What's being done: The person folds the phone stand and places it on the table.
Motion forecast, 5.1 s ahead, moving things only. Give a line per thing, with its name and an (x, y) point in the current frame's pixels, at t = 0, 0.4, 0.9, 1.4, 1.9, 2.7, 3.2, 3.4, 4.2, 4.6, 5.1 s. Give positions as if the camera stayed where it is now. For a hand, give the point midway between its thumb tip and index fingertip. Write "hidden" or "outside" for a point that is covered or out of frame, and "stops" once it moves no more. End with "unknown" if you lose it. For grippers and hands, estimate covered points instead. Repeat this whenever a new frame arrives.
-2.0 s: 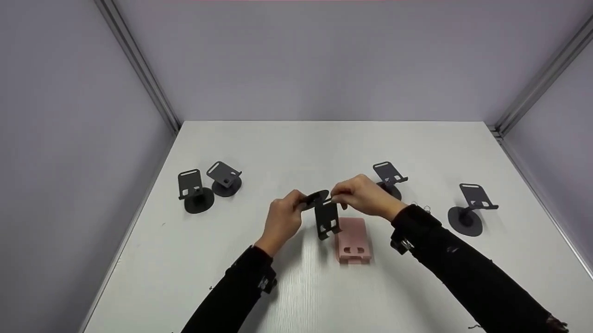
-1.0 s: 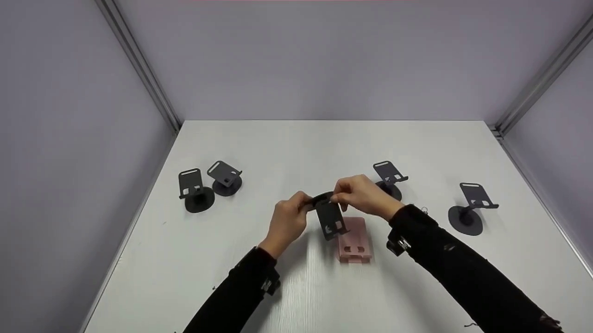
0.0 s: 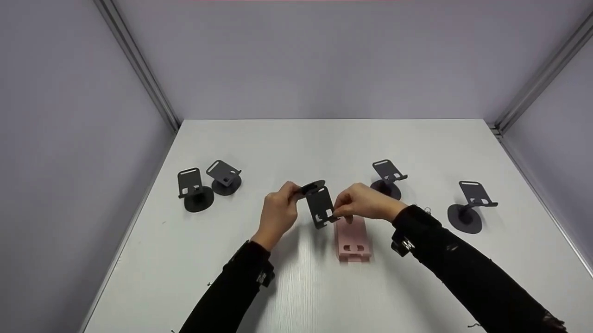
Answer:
dark gray folding phone stand: (318, 203) (319, 203) (320, 204) (319, 205) (319, 203) (319, 204) (319, 204) (319, 205) (308, 218) (295, 229) (287, 232)
left hand: (301, 193) (301, 193) (301, 195) (303, 196) (305, 199) (310, 202) (310, 203) (309, 203) (298, 210) (285, 221) (275, 223)
right hand: (333, 217) (333, 222) (335, 223) (333, 221) (330, 218) (327, 216) (327, 217) (327, 221) (332, 222) (363, 217) (379, 228)

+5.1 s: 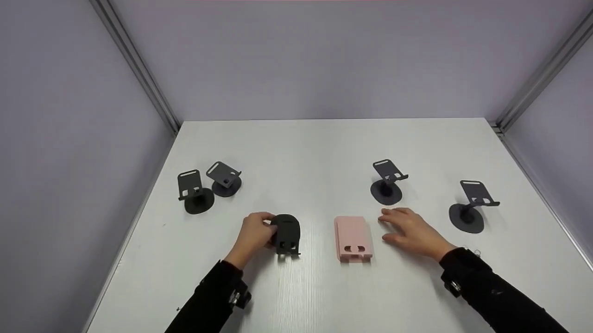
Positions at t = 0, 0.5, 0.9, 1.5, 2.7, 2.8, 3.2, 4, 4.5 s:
dark gray folding phone stand: (194, 191) (194, 191) (194, 191) (194, 191) (193, 190) (193, 190) (193, 191) (192, 202) (191, 177)
left hand: (276, 225) (269, 227) (268, 227) (247, 204) (188, 192) (187, 193) (175, 190) (181, 199) (183, 180)

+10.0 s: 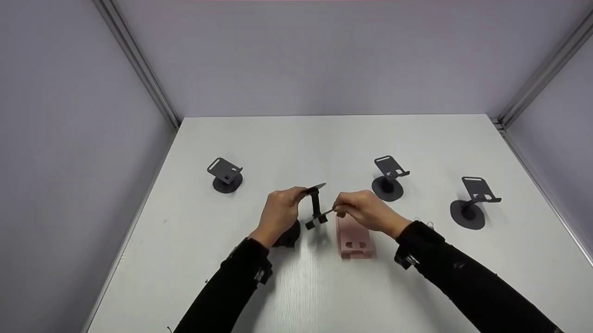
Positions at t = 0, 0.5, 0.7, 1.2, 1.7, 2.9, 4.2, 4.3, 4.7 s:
left hand: (306, 194) (312, 198) (313, 198) (316, 200) (314, 199) (307, 191) (310, 194) stops

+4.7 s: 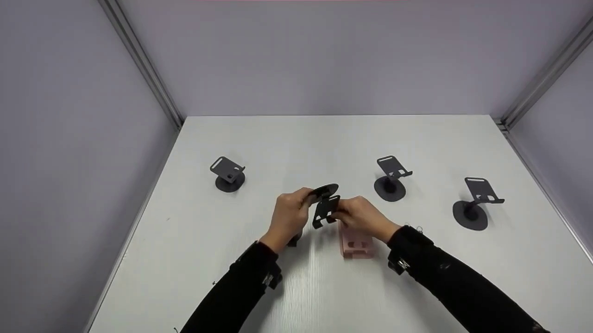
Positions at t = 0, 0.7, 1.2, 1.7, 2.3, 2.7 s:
dark gray folding phone stand: (325, 204) (326, 203) (327, 202) (323, 203) (308, 198) (284, 198)
left hand: (314, 196) (316, 201) (317, 202) (315, 199) (299, 191) (275, 188)
right hand: (329, 216) (330, 214) (332, 212) (331, 215) (337, 212) (357, 210)

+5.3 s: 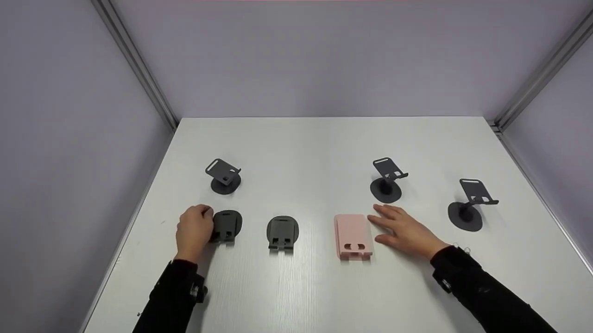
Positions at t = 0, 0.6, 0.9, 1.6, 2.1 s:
dark gray folding phone stand: (224, 176) (224, 176) (224, 176) (232, 176) (234, 188)
left hand: (209, 210) (212, 184) (217, 179) (227, 183) (219, 186)

